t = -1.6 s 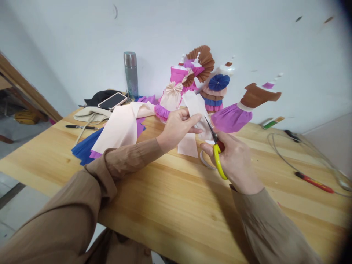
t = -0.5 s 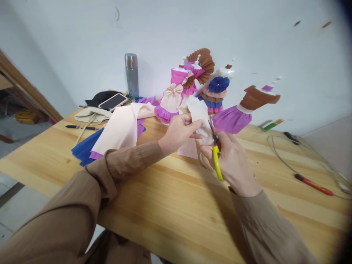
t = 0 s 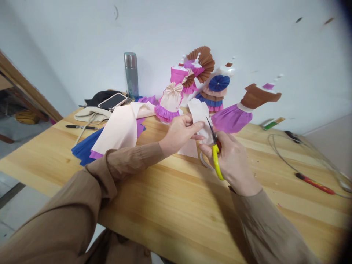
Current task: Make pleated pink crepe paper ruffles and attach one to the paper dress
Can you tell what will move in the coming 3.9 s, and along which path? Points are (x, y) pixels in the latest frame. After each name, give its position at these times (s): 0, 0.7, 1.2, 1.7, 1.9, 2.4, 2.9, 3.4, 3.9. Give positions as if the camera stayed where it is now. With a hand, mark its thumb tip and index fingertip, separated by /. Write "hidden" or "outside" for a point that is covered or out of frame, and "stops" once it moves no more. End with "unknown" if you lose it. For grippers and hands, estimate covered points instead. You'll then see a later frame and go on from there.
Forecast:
scissors with yellow and red handles: (216, 148) (221, 144) (217, 146) (216, 147) (217, 146) (222, 144) (222, 144) (224, 143) (237, 145)
pale pink crepe paper strip: (201, 120) (200, 120) (203, 121) (203, 122) (202, 122) (207, 125) (209, 127) (209, 129) (208, 142)
left hand: (211, 122)/(205, 126) (205, 124)/(204, 128) (208, 125)/(208, 129) (209, 127)/(209, 129) (212, 126)/(207, 131) (216, 136)/(211, 137) (217, 139)/(208, 142) (219, 141)/(211, 142) (213, 145)/(207, 149)
right hand: (199, 144)/(210, 144) (206, 139)/(214, 144) (199, 143)/(208, 141) (199, 142)/(210, 145) (201, 141)/(216, 150) (204, 140)/(217, 143) (205, 139)/(220, 145) (206, 138)/(215, 146) (215, 141)/(224, 140)

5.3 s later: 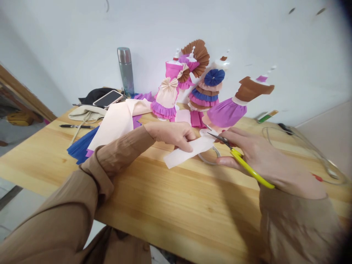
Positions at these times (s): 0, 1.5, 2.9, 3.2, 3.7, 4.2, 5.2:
scissors with yellow and red handles: (238, 154) hidden (179, 173) stops
pale pink crepe paper strip: (190, 150) (192, 125) (194, 111) (194, 116) (195, 117) (188, 101) (185, 84)
left hand: (190, 153)/(181, 149) (192, 129)/(185, 130) (198, 116)/(189, 118) (197, 120)/(191, 123) (198, 121)/(191, 123) (194, 102)/(184, 108) (198, 81)/(186, 92)

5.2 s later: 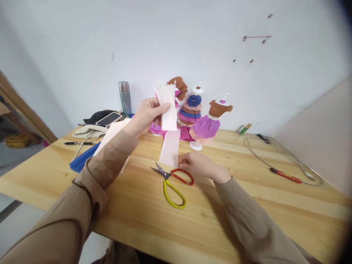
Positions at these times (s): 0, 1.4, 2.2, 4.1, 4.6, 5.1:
pale pink crepe paper strip: (168, 107) hidden (196, 187) (208, 146) (210, 136) (209, 135)
thin roll of white tape: hidden (206, 161) (177, 162) (179, 143) (170, 130) (167, 127)
left hand: (175, 106)/(170, 112) (197, 163)/(196, 164) (179, 163)/(172, 171) (183, 157)/(184, 150) (173, 143)/(172, 137) (168, 139)/(167, 134)

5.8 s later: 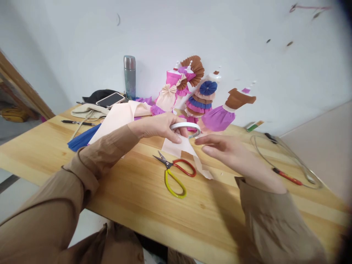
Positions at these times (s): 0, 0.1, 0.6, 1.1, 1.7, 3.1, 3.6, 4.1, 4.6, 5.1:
pale pink crepe paper strip: (190, 150) (189, 150) (216, 151) (225, 155) (214, 159) (215, 170) (195, 180) (190, 181) stops
thin roll of white tape: (185, 130) (187, 132) (191, 135) (195, 138) (195, 144) (188, 141) (178, 157) (177, 166) (176, 161) (176, 163)
left hand: (181, 145)/(184, 138) (183, 146)/(187, 141) (188, 132)/(182, 142) (193, 140)/(189, 144) (186, 153)/(189, 147) (180, 143)/(180, 146) (174, 163)/(175, 170) (174, 169)/(170, 177) (175, 172)/(176, 176) (174, 174)/(171, 181)
right hand: (200, 148)/(197, 147) (189, 151)/(187, 151) (212, 149)/(217, 150) (219, 144)/(223, 153) (212, 151)/(214, 157) (207, 155)/(208, 160) (185, 172)/(189, 176) (180, 174)/(183, 178) (180, 174)/(183, 181) (179, 173)/(183, 183)

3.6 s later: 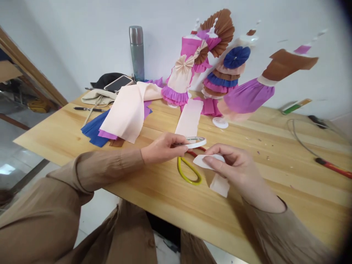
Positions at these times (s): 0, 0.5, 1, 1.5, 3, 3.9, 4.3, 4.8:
pale pink crepe paper strip: (213, 167) (207, 168) (205, 168) (207, 169) (201, 169) (203, 166) (200, 167) (198, 167)
thin roll of white tape: (193, 142) (192, 151) (190, 147) (190, 148) (189, 150) (189, 151) (187, 150) (185, 145)
left hand: (188, 149)/(189, 156) (189, 155)/(183, 163) (189, 158)/(189, 162) (187, 160)/(185, 167) (184, 157)/(190, 162) (183, 160)/(180, 166) (183, 160)/(177, 167) (183, 155)/(179, 162)
right hand: (202, 158)/(206, 163) (195, 160)/(199, 165) (195, 160)/(198, 168) (195, 159)/(199, 169) (193, 164)/(193, 170) (193, 161)/(195, 167) (190, 164)/(193, 169) (189, 163)/(190, 168)

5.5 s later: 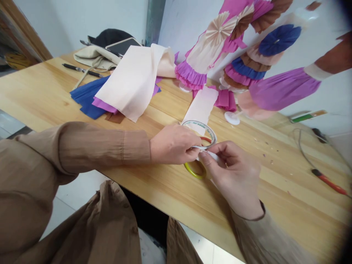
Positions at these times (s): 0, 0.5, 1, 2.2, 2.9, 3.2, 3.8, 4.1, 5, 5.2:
pale pink crepe paper strip: (212, 157) (212, 157) (209, 156) (210, 160) (209, 157) (210, 158) (212, 160) (216, 158) (219, 166) (216, 167)
thin roll of white tape: (200, 134) (199, 136) (197, 134) (197, 132) (198, 133) (200, 135) (206, 137) (206, 131) (205, 133) (204, 139)
left hand: (193, 147)/(185, 155) (193, 149)/(183, 156) (194, 145)/(186, 153) (195, 145)/(187, 152) (196, 145)/(187, 153) (196, 147)/(188, 153) (204, 142)/(208, 133) (207, 152)/(195, 153) (209, 146)/(183, 149) (208, 146)/(204, 141)
right hand: (202, 152)/(206, 159) (201, 151)/(208, 160) (203, 153)/(206, 162) (203, 151)/(204, 158) (199, 151)/(203, 161) (199, 150)/(204, 161) (200, 147)/(205, 149) (210, 144)/(213, 146) (212, 143)/(212, 148) (204, 146)/(206, 150)

